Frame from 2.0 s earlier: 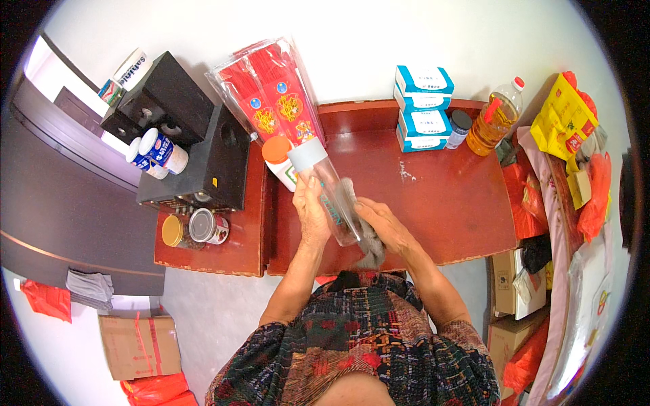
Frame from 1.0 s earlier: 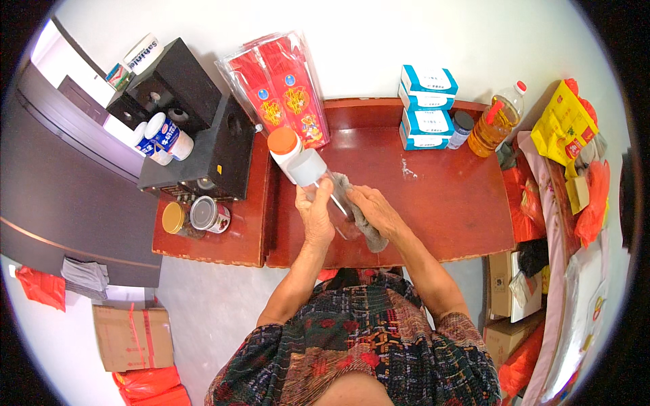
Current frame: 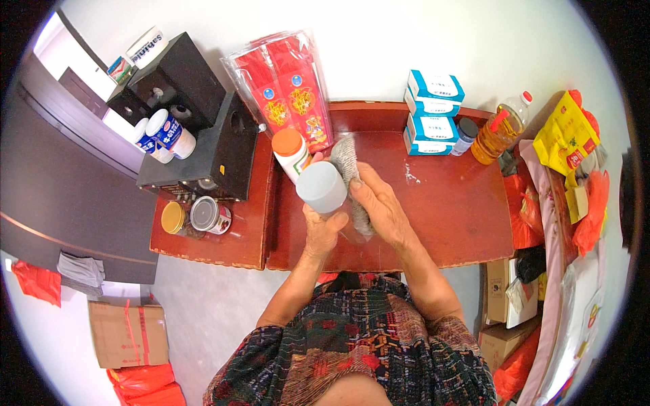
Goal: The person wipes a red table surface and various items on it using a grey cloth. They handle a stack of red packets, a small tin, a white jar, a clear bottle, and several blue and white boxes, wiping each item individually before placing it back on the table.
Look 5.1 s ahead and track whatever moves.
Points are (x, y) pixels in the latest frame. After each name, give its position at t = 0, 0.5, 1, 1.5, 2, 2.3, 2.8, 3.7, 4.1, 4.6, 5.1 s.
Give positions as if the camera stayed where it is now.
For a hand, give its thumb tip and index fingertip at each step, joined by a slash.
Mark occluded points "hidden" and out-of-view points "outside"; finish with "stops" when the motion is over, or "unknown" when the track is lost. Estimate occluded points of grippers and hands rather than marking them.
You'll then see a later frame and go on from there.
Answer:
clear bottle with grey cap: (330, 201) (338, 191) (355, 219) (288, 185) (281, 184) (279, 185) (284, 186) stops
grey cloth: (350, 183) (368, 238) (391, 196) (388, 227) (393, 231) (403, 228) (456, 227) (501, 254) (498, 200) (419, 200) (426, 212)
lavender jar with black lid: (464, 137) (464, 137) (464, 137) (464, 137) (464, 137) (464, 137) (464, 137) (470, 141) (452, 187) (420, 214) (415, 225)
left hand: (345, 210)/(332, 175) (358, 203)/(337, 172) (367, 227)/(346, 195) (305, 188)/(277, 183) (293, 183)/(266, 185) (291, 184)/(263, 190) (379, 169)/(359, 162) (472, 149)/(462, 129) (456, 199)/(443, 172) (427, 215)/(415, 198) (426, 224)/(414, 200)
right hand: (352, 186)/(347, 170) (371, 235)/(365, 231) (387, 196)/(385, 185) (385, 226)/(383, 217) (393, 232)/(393, 221) (401, 229)/(401, 219) (454, 226)/(453, 217) (502, 252)/(502, 245) (497, 202)/(501, 190) (425, 206)/(426, 189) (423, 220)/(421, 201)

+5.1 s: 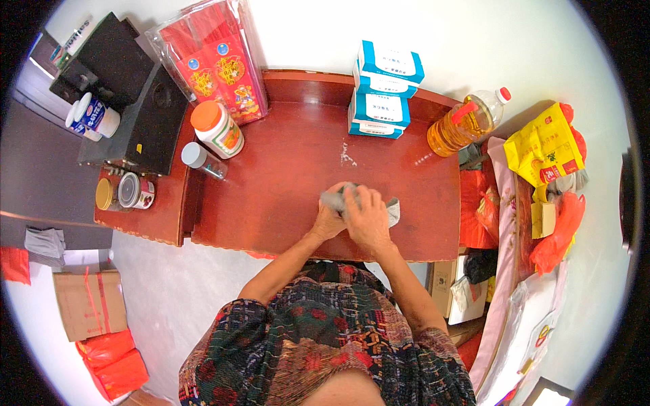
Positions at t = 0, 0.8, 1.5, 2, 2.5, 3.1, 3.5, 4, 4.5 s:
grey cloth: (353, 203) (356, 179) (356, 167) (347, 207) (342, 187) (342, 214) (315, 232) (375, 176) (309, 174)
lavender jar with black lid: (343, 213) (345, 204) (350, 200) (356, 197) (351, 205) (353, 195) (315, 176) (297, 177) (339, 227)
left hand: (357, 213)/(346, 186) (363, 210)/(356, 185) (362, 218)/(346, 183) (355, 217)/(346, 193) (360, 220)/(342, 187) (354, 216)/(347, 183) (330, 186)/(314, 151) (307, 188)/(283, 144) (343, 254)/(334, 192)
right hand: (349, 211)/(348, 190) (338, 171)/(347, 165) (359, 178)/(365, 171) (333, 218)/(326, 206) (334, 174)/(336, 173) (375, 187)/(367, 176) (349, 176)/(343, 157) (394, 163)/(391, 149) (343, 171)/(322, 163)

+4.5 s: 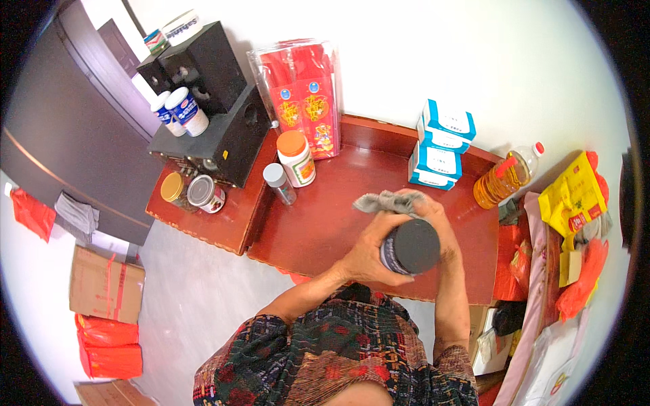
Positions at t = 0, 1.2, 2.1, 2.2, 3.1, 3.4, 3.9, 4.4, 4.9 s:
grey cloth: (389, 203) (397, 178) (385, 244) (388, 248) (395, 212) (409, 214) (363, 179) (324, 254) (348, 249)
lavender jar with black lid: (408, 249) (383, 229) (364, 189) (355, 184) (369, 221) (376, 219) (369, 226) (242, 204) (227, 198)
left hand: (406, 274)/(407, 220) (390, 255)/(380, 200) (366, 195)/(342, 164) (359, 190)/(336, 160) (373, 246)/(350, 190) (394, 241)/(370, 196) (384, 251)/(351, 193) (267, 203)/(223, 197) (246, 194)/(206, 194)
right hand: (417, 202)/(399, 196) (414, 200)/(406, 176) (394, 239)/(386, 220) (395, 244)/(389, 226) (405, 229)/(387, 215) (409, 234)/(409, 217) (399, 200)/(380, 197) (339, 253)/(330, 250) (361, 248)/(353, 245)

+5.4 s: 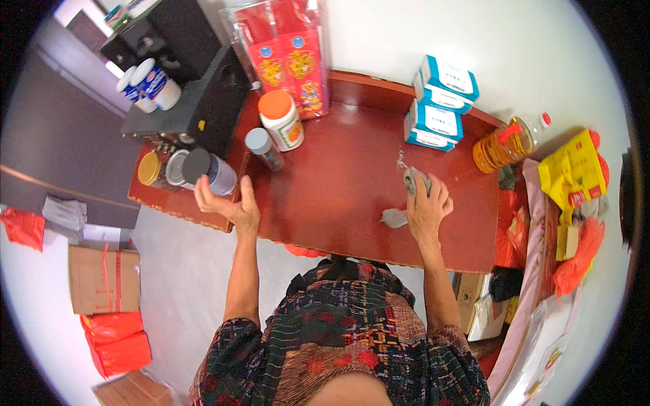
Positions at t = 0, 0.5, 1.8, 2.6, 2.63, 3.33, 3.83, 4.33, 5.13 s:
grey cloth: (409, 195) (376, 213) (328, 158) (364, 149) (361, 155) (329, 204) (329, 136) (313, 228) (289, 216)
left hand: (249, 177)/(208, 177) (334, 210)/(316, 190) (330, 215)/(318, 198) (331, 212)/(320, 195) (331, 212)/(320, 195) (285, 216)/(264, 205) (289, 219)/(267, 207) (274, 224)/(255, 213) (268, 226)/(250, 216)
right hand: (408, 199)/(411, 181) (373, 232)/(374, 208) (328, 178)/(320, 159) (359, 162)/(359, 142) (357, 170)/(355, 150) (329, 224)/(321, 204) (318, 151)/(321, 131) (311, 248)/(303, 228) (288, 236)/(283, 216)

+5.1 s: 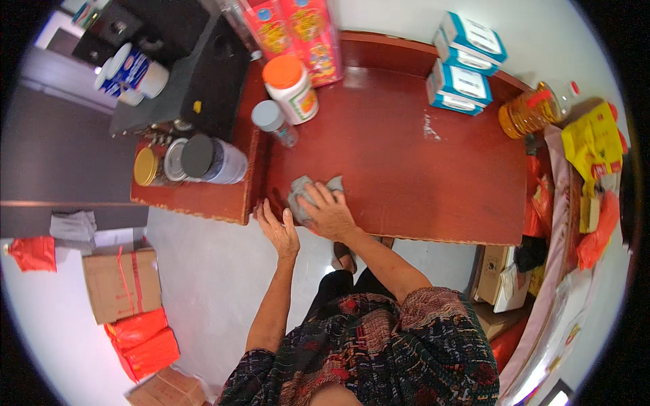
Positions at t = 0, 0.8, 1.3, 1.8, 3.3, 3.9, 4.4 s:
grey cloth: (310, 196) (435, 136) (437, 133) (516, 184) (515, 231) (395, 205) (433, 155)
left hand: (287, 210)/(267, 201) (343, 192)/(323, 173) (337, 194)/(319, 174) (332, 191)/(315, 173) (337, 188)/(317, 169) (343, 187)/(322, 168) (342, 192)/(319, 172)
right hand: (310, 218)/(303, 197) (418, 149)/(430, 129) (427, 150)/(433, 127) (504, 184)/(517, 177) (511, 226)/(522, 231) (381, 223)/(391, 202) (418, 173)/(430, 150)

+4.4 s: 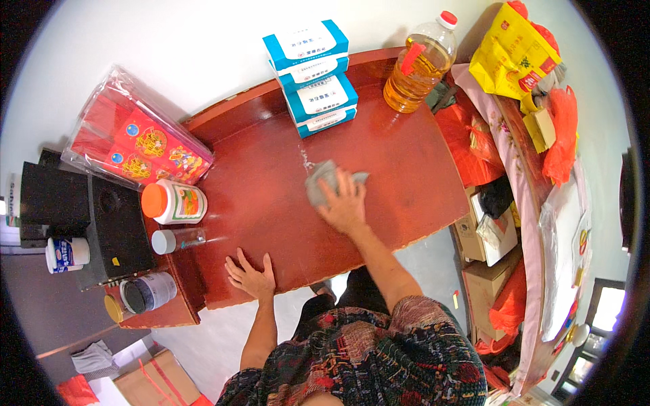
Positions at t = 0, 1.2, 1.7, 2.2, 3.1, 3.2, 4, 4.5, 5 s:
grey cloth: (328, 182) (274, 131) (244, 227) (339, 245) (364, 194) (366, 199) (359, 63) (340, 76) (279, 200)
blue and white box: (306, 45) (306, 45) (306, 45) (306, 45) (306, 45) (306, 45) (302, 46) (304, 70) (307, 203)
left hand: (265, 256)/(238, 251) (272, 257)/(242, 252) (271, 256)/(238, 252) (261, 257)/(239, 247) (266, 256)/(239, 248) (266, 235)/(238, 232) (276, 49)/(271, 65) (285, 92)/(248, 87) (291, 217)/(282, 210)
right hand: (322, 206)/(322, 179) (267, 147)/(272, 123) (250, 246)/(235, 229) (337, 265)/(332, 246) (368, 222)/(367, 202) (372, 220)/(370, 198) (362, 70)/(362, 57) (348, 89)/(345, 69) (295, 202)/(286, 190)

